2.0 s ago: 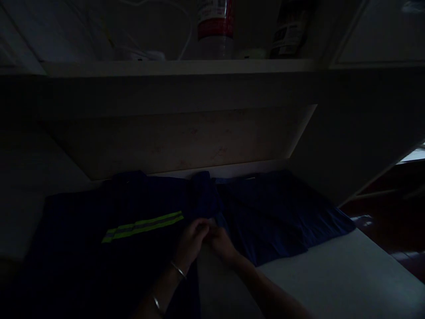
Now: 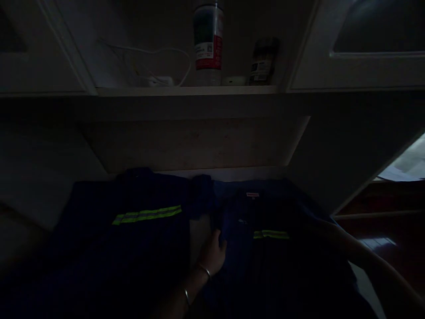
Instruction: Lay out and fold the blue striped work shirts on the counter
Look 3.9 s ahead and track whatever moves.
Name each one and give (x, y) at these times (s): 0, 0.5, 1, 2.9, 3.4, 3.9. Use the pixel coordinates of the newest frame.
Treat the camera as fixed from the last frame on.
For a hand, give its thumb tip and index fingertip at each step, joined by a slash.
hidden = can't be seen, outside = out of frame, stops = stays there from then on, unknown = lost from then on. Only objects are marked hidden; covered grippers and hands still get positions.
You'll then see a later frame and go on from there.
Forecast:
dark navy striped work shirt: (279, 261) (177, 258) (123, 252) (124, 257) (134, 245) (134, 245)
left hand: (227, 243)/(225, 234) (29, 238)/(39, 229) (42, 228)/(50, 216) unknown

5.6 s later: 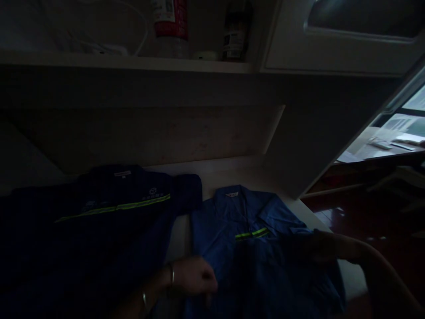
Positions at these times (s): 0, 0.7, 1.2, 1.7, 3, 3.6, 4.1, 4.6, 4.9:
lighter blue striped work shirt: (256, 261) (247, 245) (22, 310) (91, 270) (104, 258) (116, 232) (100, 261) (97, 267) (93, 251)
left hand: (217, 277)/(214, 287) (202, 260)/(208, 260) unknown

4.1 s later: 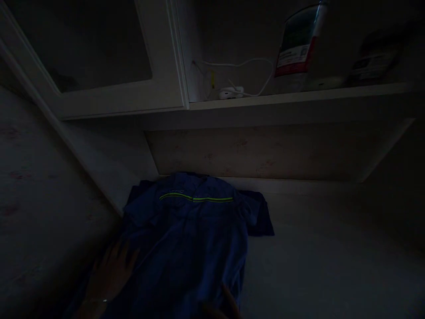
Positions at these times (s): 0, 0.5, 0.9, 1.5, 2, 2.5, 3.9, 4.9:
lighter blue striped work shirt: (186, 253) (184, 257) (180, 242) (182, 232) (184, 231) (185, 231) (187, 227) (184, 251)
left hand: (130, 262)/(136, 247) (125, 287)/(132, 277) (259, 231)/(257, 242) (248, 230)/(253, 246) stops

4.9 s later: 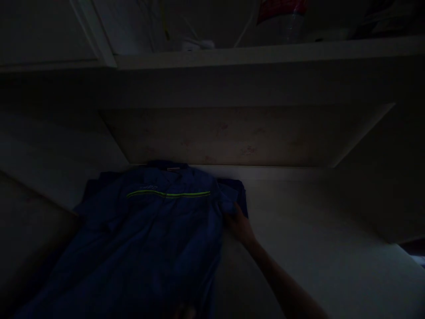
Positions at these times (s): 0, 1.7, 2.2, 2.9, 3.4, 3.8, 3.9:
lighter blue striped work shirt: (153, 248) (259, 314) (259, 314) (244, 266) (240, 267) (240, 271) (240, 272)
right hand: (227, 213)/(230, 203) outside (264, 277)/(256, 253) outside/(213, 291) outside/(214, 291) outside/(216, 292) outside/(216, 292)

